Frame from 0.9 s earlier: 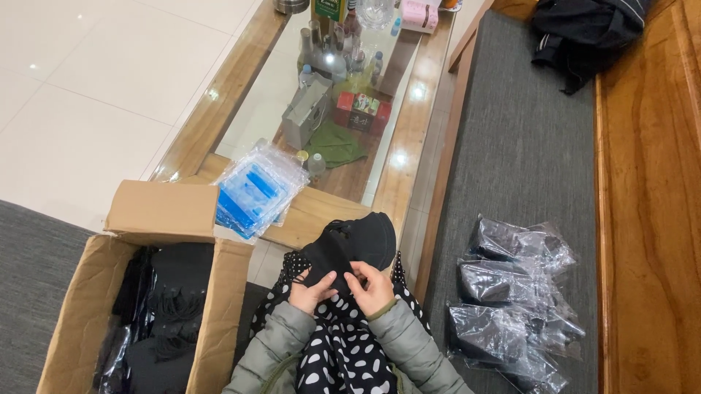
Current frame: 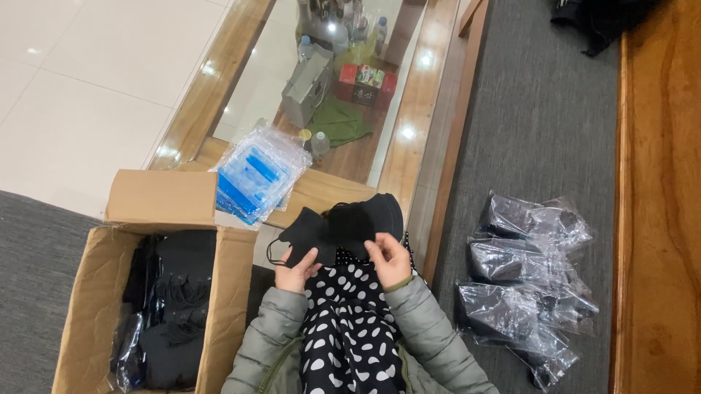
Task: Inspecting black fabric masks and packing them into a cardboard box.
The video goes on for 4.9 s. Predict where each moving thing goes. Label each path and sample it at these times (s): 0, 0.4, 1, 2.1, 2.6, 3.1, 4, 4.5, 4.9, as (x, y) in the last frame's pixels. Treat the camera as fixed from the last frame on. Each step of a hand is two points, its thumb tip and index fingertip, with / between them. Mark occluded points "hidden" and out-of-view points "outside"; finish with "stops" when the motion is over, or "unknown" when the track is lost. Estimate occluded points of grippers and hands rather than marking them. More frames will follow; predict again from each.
black fabric mask: (350, 225) (373, 219) (373, 218) (374, 219) (374, 219) (374, 219) hidden hidden hidden
black fabric mask: (306, 235) (311, 237) (315, 238) (326, 240) (328, 241) (327, 258) (371, 221) hidden hidden
stack of black fabric masks: (379, 217) (379, 217) (379, 217) (379, 217) (379, 217) (379, 217) (379, 217) (368, 225) (365, 228)
left hand: (317, 251)/(304, 243) (318, 252)/(306, 246) (325, 252)/(314, 244) (333, 255)/(325, 249) (338, 256)/(330, 251) (338, 259)/(330, 253) (326, 258)/(317, 244) (327, 258)/(319, 244) (332, 253)/(324, 237)
right hand: (366, 242)/(367, 237) (385, 236)/(392, 227) (375, 241)/(383, 223) (378, 241)/(383, 224) (354, 249)/(352, 240) (342, 259)/(341, 253) (379, 234)/(405, 213) (375, 234)/(406, 213) (371, 238)/(395, 225)

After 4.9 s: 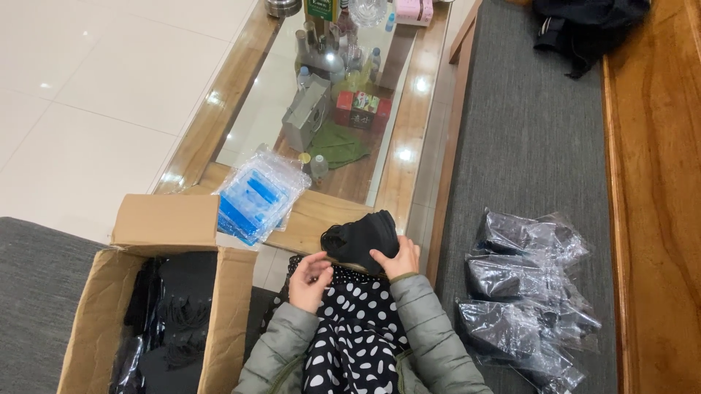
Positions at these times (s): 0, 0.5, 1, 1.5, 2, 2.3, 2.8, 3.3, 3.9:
left hand: (332, 269)/(323, 253) (354, 256)/(354, 218) (357, 261)/(363, 231) (347, 263)/(363, 232) (347, 262)/(368, 234) stops
right hand: (370, 254)/(393, 241) (359, 260)/(371, 240) stops

